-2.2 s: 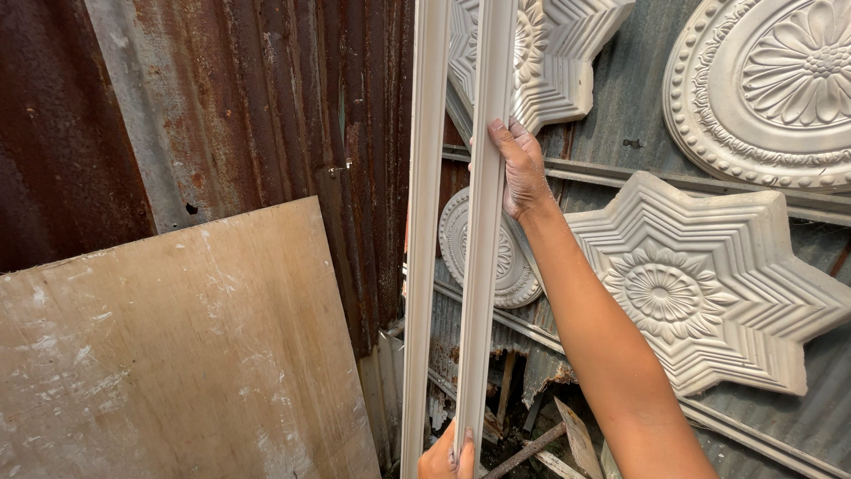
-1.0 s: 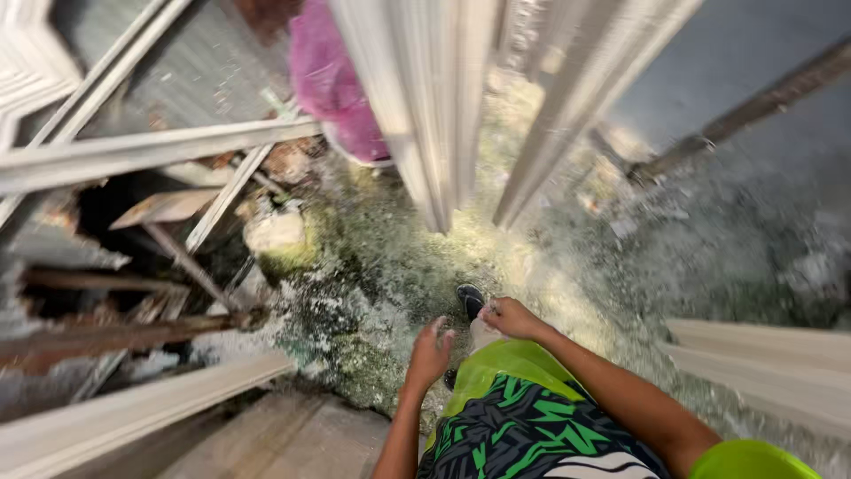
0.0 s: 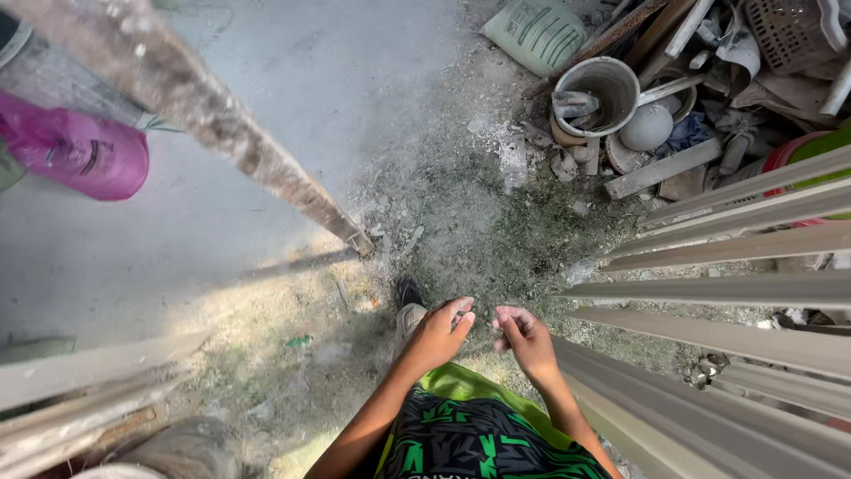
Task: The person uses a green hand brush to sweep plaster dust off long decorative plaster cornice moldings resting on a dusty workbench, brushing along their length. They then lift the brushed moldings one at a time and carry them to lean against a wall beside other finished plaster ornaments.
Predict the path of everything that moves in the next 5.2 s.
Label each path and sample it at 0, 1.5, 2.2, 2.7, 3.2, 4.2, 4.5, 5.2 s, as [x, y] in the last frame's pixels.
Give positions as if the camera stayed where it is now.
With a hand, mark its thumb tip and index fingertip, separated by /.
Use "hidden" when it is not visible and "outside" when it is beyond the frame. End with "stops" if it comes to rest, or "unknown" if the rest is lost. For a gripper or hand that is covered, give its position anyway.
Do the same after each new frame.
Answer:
left hand: [472, 315]/[470, 298] outside outside outside outside outside outside outside
right hand: [505, 319]/[498, 314] outside outside outside outside outside outside outside

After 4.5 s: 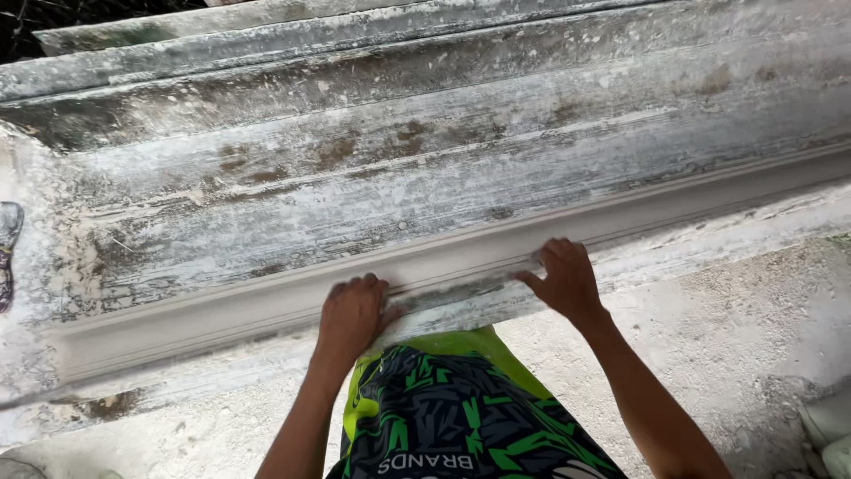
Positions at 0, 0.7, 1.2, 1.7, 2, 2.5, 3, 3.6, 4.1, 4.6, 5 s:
long grey plaster-stained cornice mold: [492, 293] [547, 295] [613, 241] [614, 66] [560, 43] [496, 39] [518, 74] stops
long white plaster cornice molding: [479, 253] [479, 253] [479, 253] [479, 253] [479, 253] [479, 253] [479, 253] [497, 246] [514, 254] [524, 277] [537, 286]
left hand: [397, 312]/[382, 297] [410, 360]/[412, 346] [358, 330]/[355, 317] [331, 144]/[319, 147] [347, 111]/[336, 101] [357, 91]/[334, 72] [356, 97]/[328, 54] [320, 251]/[256, 279] [317, 272]/[248, 299] [316, 331]/[270, 352] [314, 346]/[279, 357]
right hand: [514, 281]/[537, 265] [703, 249]/[744, 252] [754, 214]/[760, 221] [753, 42]/[767, 53] [702, 31]/[716, 36] [672, 23]/[699, 41] [647, 119]/[682, 103] [665, 168]/[728, 165] [697, 183]/[758, 174] [726, 219]/[769, 208] [776, 219]/[801, 215]

